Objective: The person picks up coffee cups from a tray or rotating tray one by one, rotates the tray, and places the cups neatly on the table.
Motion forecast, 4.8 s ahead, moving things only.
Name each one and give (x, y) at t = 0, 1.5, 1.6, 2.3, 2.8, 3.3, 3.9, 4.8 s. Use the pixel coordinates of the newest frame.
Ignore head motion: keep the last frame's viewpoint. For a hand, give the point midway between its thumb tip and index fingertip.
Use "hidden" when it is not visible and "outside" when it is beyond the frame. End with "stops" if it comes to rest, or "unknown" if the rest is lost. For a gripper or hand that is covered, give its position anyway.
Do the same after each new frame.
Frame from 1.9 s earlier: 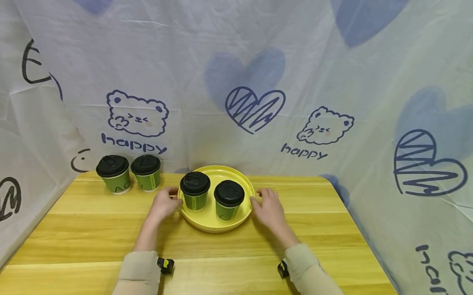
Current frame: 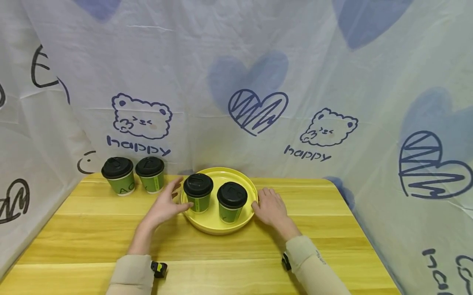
green coffee cup with black lid: (198, 193) (197, 192) (196, 190) (188, 182) (174, 182) (157, 185) (135, 187) (109, 196)
left hand: (188, 188) (197, 187) (197, 187) (189, 180) (174, 179) (157, 181) (137, 183) (111, 192)

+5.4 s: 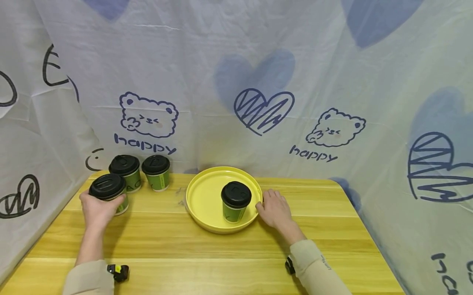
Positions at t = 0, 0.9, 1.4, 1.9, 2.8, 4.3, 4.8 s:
left hand: (112, 190) (111, 190) (105, 180) (130, 175) (184, 187) (191, 193) (191, 192)

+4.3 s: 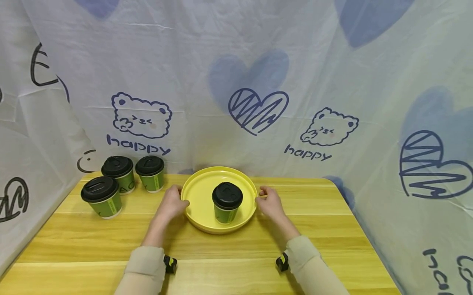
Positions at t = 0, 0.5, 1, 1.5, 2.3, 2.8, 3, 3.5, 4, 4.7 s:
green coffee cup with black lid: (227, 202) (225, 202) (222, 203) (219, 203) (216, 202) (212, 202) stops
left hand: (186, 193) (186, 193) (186, 196) (185, 193) (185, 192) (185, 195) (185, 194) (185, 192) (185, 191) (182, 184)
right hand: (257, 190) (254, 195) (254, 199) (256, 194) (253, 195) (253, 198) stops

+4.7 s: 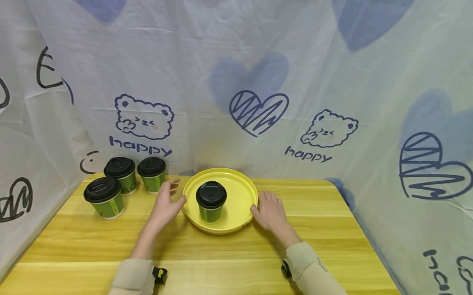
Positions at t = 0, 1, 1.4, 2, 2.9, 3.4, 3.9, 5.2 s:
green coffee cup with black lid: (211, 202) (211, 202) (211, 201) (210, 201) (201, 193) (189, 189) (176, 188) (147, 192)
left hand: (183, 185) (206, 195) (209, 198) (207, 197) (199, 190) (188, 187) (175, 185) (149, 190)

